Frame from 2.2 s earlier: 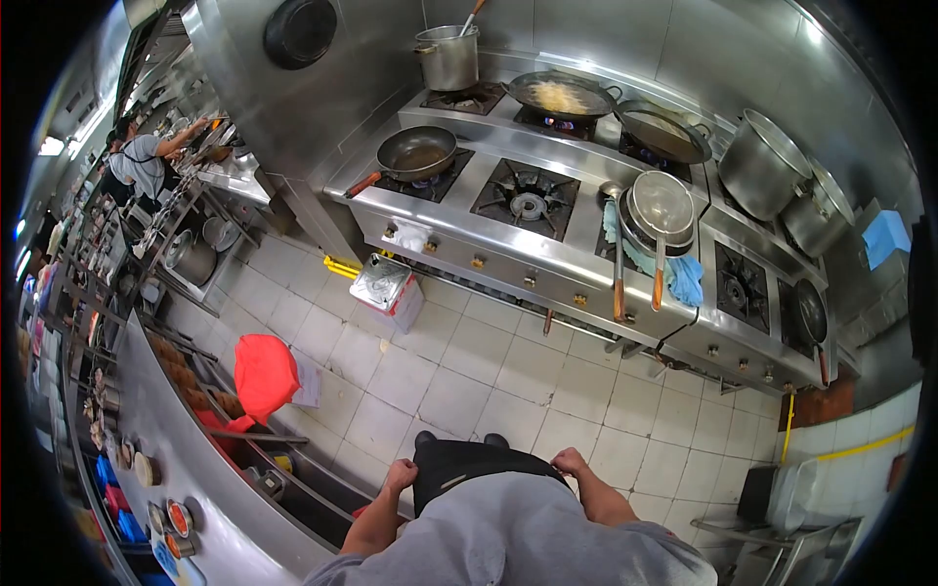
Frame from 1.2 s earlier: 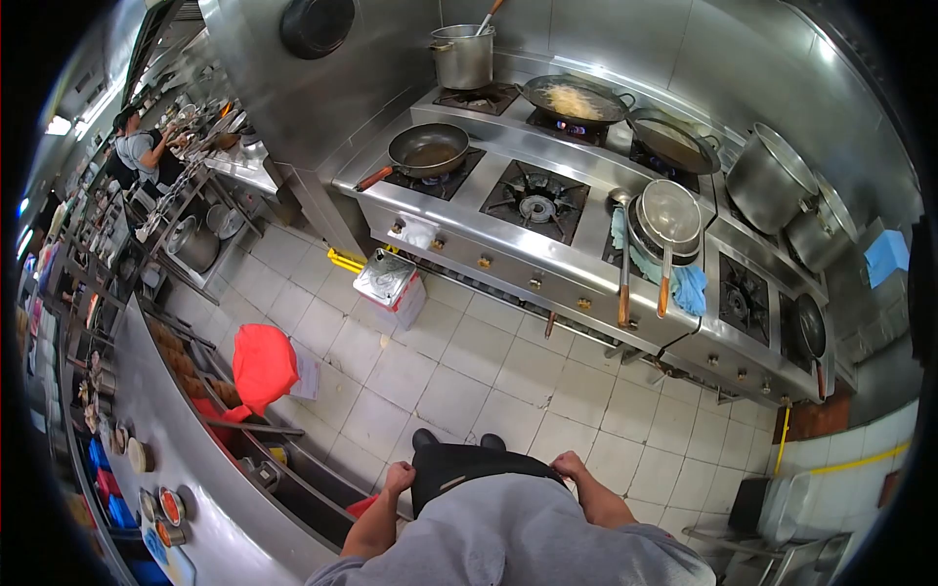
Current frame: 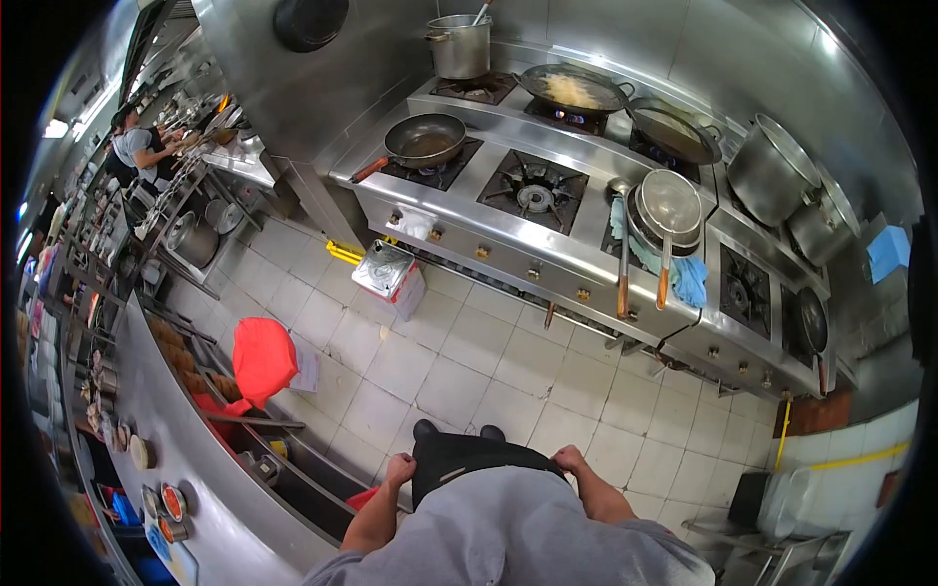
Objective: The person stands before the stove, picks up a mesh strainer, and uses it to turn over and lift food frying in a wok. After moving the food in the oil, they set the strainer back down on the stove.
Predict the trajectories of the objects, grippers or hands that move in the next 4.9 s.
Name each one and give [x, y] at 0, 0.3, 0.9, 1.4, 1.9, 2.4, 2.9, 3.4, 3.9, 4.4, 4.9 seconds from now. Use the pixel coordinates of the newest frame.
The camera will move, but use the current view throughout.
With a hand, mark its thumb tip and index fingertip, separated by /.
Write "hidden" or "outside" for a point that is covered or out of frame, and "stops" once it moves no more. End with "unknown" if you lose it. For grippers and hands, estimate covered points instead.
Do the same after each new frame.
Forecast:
right hand: [553, 459]/[554, 462] [551, 456]/[552, 459] [551, 456]/[553, 459] [554, 454]/[556, 458] [549, 453]/[550, 457] [549, 455]/[550, 458] [553, 455]/[555, 459] [548, 455]/[552, 457] [548, 452]/[550, 456] [549, 454]/[551, 458] [651, 346]/[633, 348]

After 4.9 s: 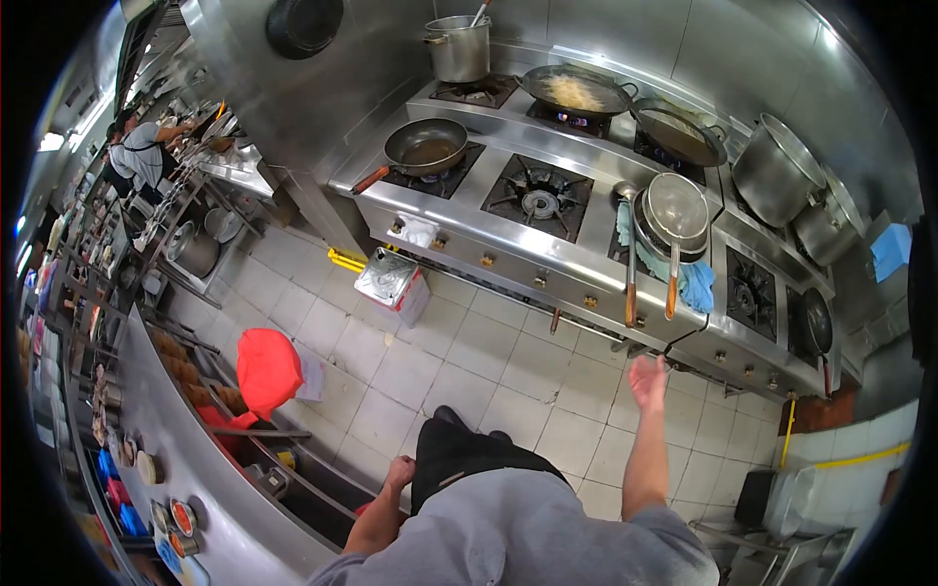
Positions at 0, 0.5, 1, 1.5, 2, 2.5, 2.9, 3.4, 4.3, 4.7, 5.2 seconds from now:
mesh strainer with wooden handle: [677, 214] [672, 209] [667, 146] [619, 82] [594, 95] [572, 98] [582, 97] [596, 80] [601, 94] [572, 95] [566, 95]
batch of fried spring rolls: [572, 92] [572, 92] [572, 92] [572, 92] [572, 92] [563, 89] [560, 85] [557, 84] [546, 75] stops
left hand: [413, 461]/[412, 463] [398, 426]/[399, 430] [384, 394]/[387, 398] [390, 397]/[393, 401] [420, 375]/[422, 378] [411, 367]/[414, 369] [405, 369]/[407, 372] [408, 378]/[411, 379] stops
right hand: [661, 357]/[642, 359] [674, 285]/[664, 288] [638, 232]/[633, 232] [612, 127]/[611, 131] [604, 113]/[602, 115] [599, 112]/[594, 114] [597, 114]/[594, 116] [597, 105]/[597, 108] [605, 103]/[603, 105] [590, 109]/[587, 109] [586, 111]/[584, 111]

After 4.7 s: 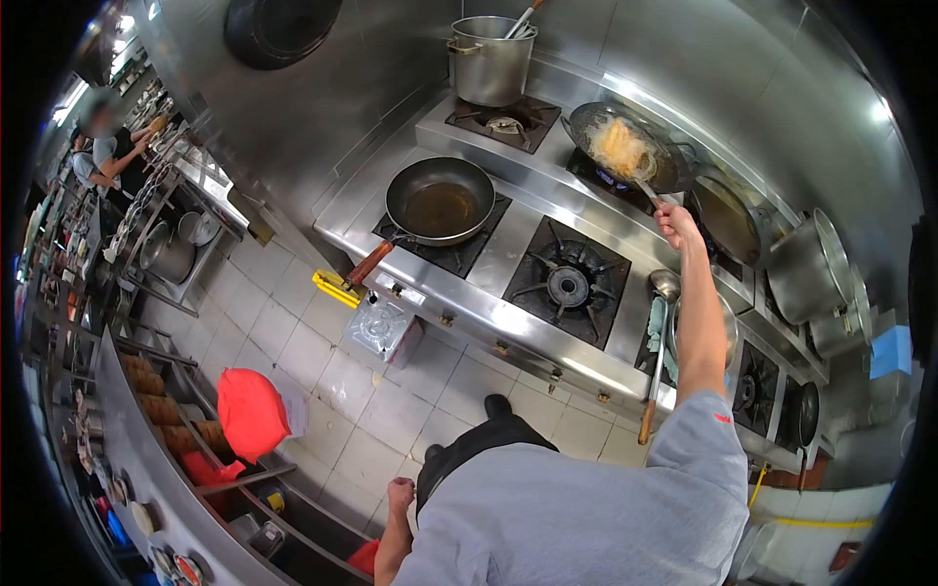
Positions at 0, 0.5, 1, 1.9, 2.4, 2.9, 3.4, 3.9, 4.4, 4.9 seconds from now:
mesh strainer with wooden handle: [629, 158] [623, 156] [644, 166] [661, 147] [667, 162] [674, 173] [663, 155] [666, 163] [629, 165] [624, 161]
right hand: [662, 207]/[659, 206] [658, 209]/[655, 207] [676, 212]/[674, 209] [663, 197]/[669, 195] [667, 215]/[671, 211] [682, 220]/[680, 215] [670, 207]/[667, 204] [678, 213]/[678, 210] [670, 213]/[667, 205] [665, 216]/[663, 213]

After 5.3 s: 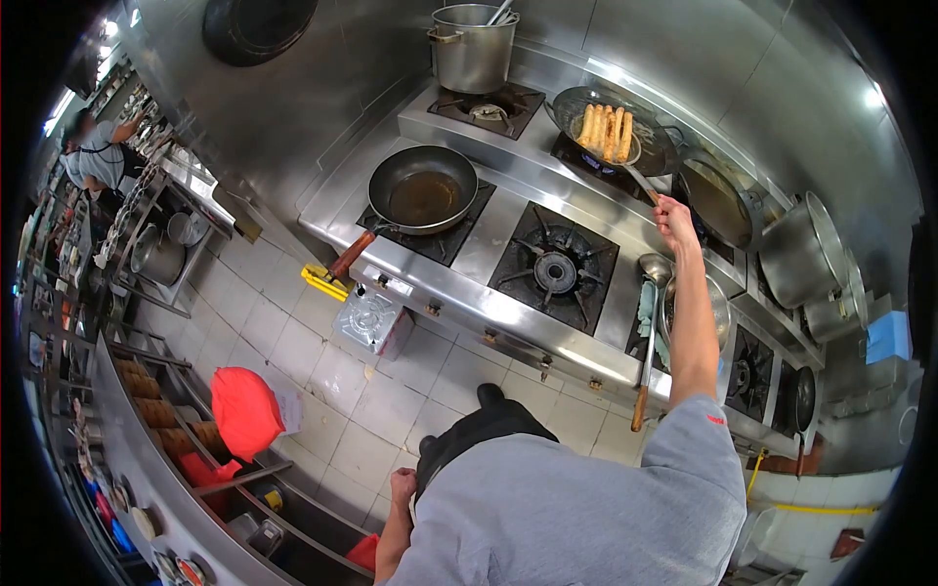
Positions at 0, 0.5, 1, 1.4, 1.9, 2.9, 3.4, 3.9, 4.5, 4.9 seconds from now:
mesh strainer with wooden handle: [614, 148] [639, 150] [650, 145] [661, 134] [650, 131] [614, 145] [622, 143] [640, 126] [635, 108] [657, 96]
right hand: [662, 199]/[658, 196] [670, 195]/[667, 191] [681, 199]/[683, 192] [687, 203]/[692, 192] [677, 201]/[681, 189] [664, 198]/[659, 195] [654, 196]/[651, 192] [665, 200]/[670, 188] [666, 197]/[674, 181] [668, 199]/[675, 190]

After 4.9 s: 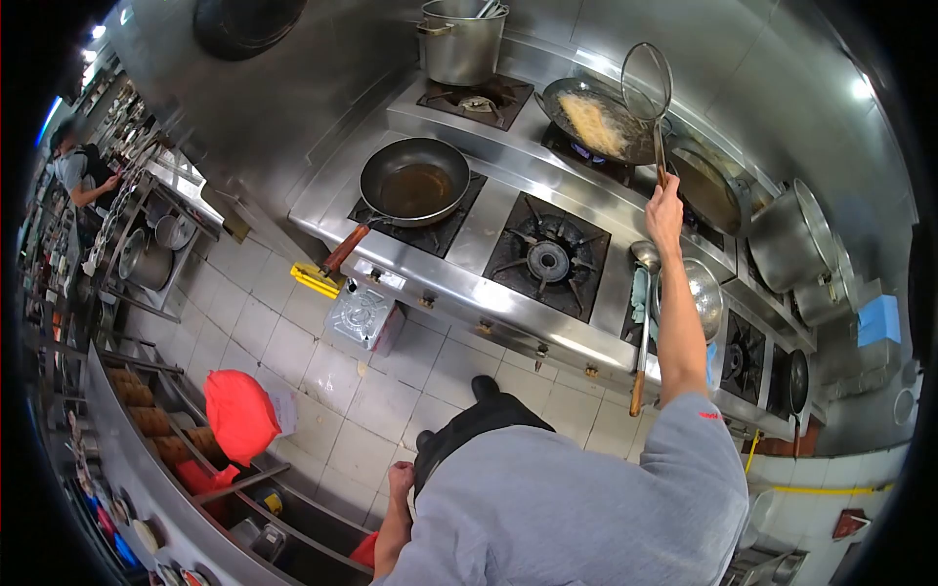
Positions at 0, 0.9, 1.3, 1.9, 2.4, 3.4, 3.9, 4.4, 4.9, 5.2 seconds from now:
mesh strainer with wooden handle: [646, 86] [635, 119] [651, 136] [709, 271] [697, 295] stops
left hand: [410, 466]/[413, 466] [394, 466]/[397, 465] [390, 468]/[394, 467] [379, 473]/[382, 474] [403, 480]/[403, 482] [428, 538]/[427, 535] [390, 571]/[392, 569] [403, 563]/[404, 558] [410, 550]/[410, 546] [412, 543]/[413, 540]
right hand: [662, 185]/[668, 177] [668, 193]/[668, 195] [688, 236]/[682, 238] [699, 382]/[697, 375] [679, 414]/[664, 410] [581, 471]/[583, 475] [460, 495]/[462, 495] [484, 500]/[485, 500] [546, 518]/[546, 519] [550, 524]/[552, 526]

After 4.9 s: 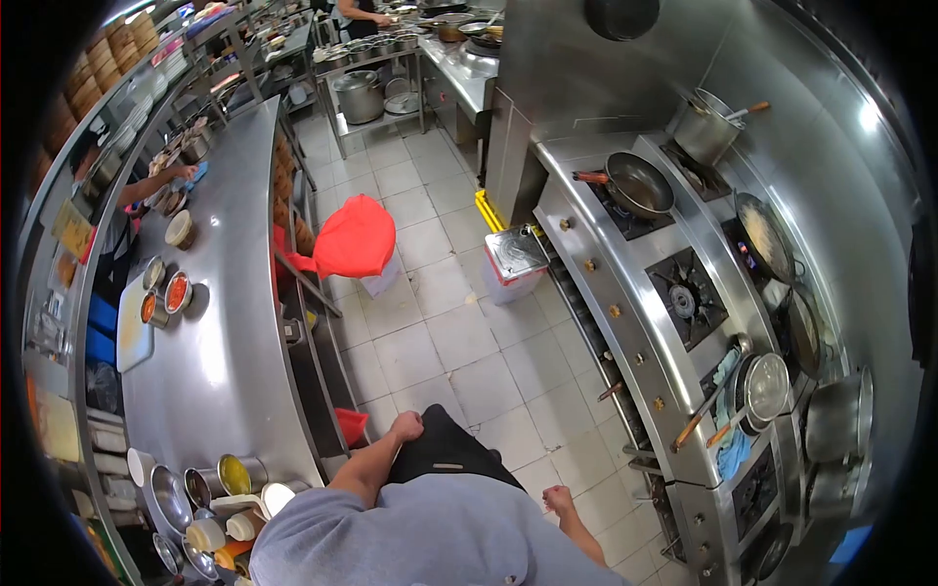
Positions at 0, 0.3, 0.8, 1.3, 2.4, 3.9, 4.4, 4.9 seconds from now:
left hand: [418, 424]/[419, 422] [424, 422]/[424, 423] [429, 385]/[430, 385] [411, 380]/[410, 381] [415, 378]/[415, 380] stops
right hand: [545, 491]/[543, 493] [543, 500]/[542, 503] [523, 470]/[522, 475] [511, 481]/[508, 485] [516, 466]/[513, 472] [511, 470]/[507, 474] [515, 466]/[511, 471] [521, 465]/[517, 470]

